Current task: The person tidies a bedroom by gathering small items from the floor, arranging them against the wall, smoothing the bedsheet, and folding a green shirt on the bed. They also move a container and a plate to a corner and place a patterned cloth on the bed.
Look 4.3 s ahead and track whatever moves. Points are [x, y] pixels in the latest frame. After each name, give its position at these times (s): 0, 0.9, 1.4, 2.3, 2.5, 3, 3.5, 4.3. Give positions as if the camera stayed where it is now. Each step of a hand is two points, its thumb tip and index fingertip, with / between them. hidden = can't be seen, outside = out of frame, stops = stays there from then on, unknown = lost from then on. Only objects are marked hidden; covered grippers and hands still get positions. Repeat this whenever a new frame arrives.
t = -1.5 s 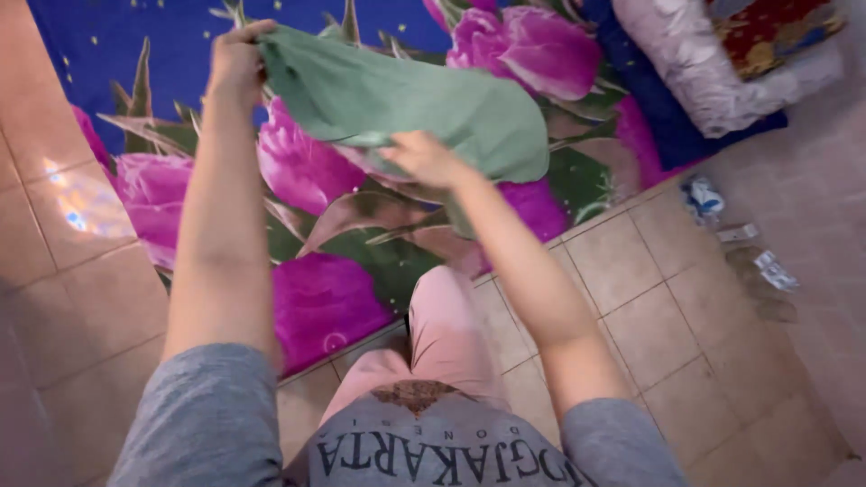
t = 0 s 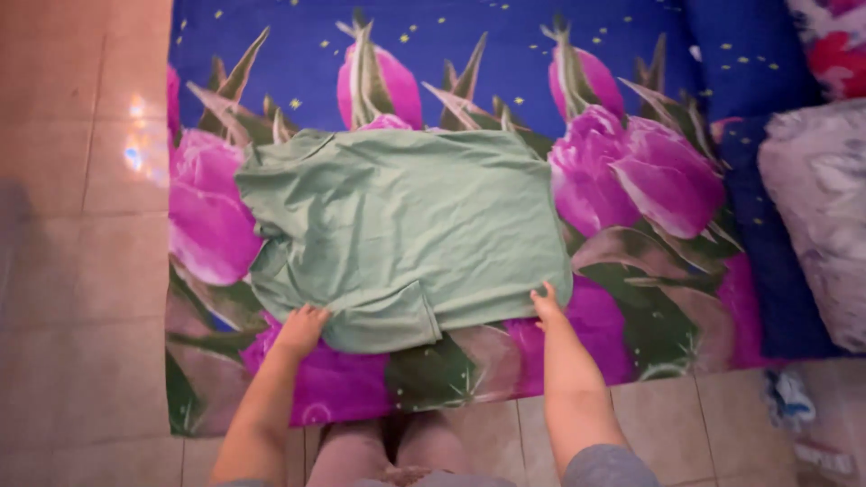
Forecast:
green shirt: [406, 230] [406, 216] [401, 225] [403, 239] [405, 245] [401, 297] [405, 296] [381, 291]
left hand: [322, 322]/[332, 310] [291, 342]/[291, 315] [273, 263]/[245, 244] [260, 333]/[249, 333] [250, 310]/[230, 317] [254, 227]/[235, 218] [256, 225]/[258, 221] [224, 307]/[219, 298]
right hand: [528, 289]/[551, 277] [569, 302]/[580, 297] [548, 234]/[566, 221] [570, 271]/[575, 267] [572, 270]/[580, 265] [498, 205]/[504, 168] [494, 213]/[486, 202] [514, 281]/[513, 275]

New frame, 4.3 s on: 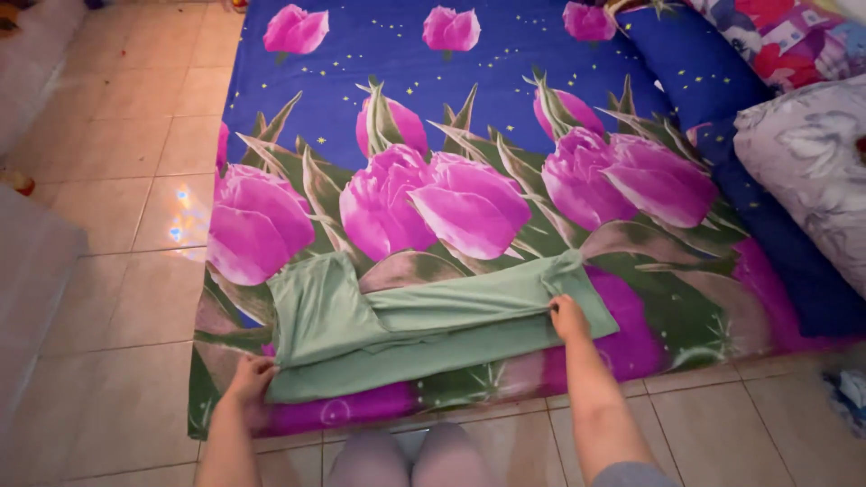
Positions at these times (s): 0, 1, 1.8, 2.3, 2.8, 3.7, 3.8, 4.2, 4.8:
green shirt: [426, 329] [445, 336] [467, 332] [443, 316] [431, 334] [241, 310] [263, 286] stops
left hand: [281, 359]/[276, 351] [330, 326]/[324, 315] [422, 337]/[421, 321] [402, 327]/[383, 304] [399, 345]/[381, 316] [228, 325]/[203, 292] [244, 319]/[221, 286] [329, 268]/[320, 236] [436, 247]/[436, 214]
right hand: [548, 304]/[546, 299] [555, 337]/[616, 330] [551, 298]/[557, 286] [429, 352]/[426, 339] [469, 341]/[463, 304] [324, 307]/[323, 262] [335, 295]/[336, 252] [409, 265]/[415, 228] [533, 243]/[553, 211]

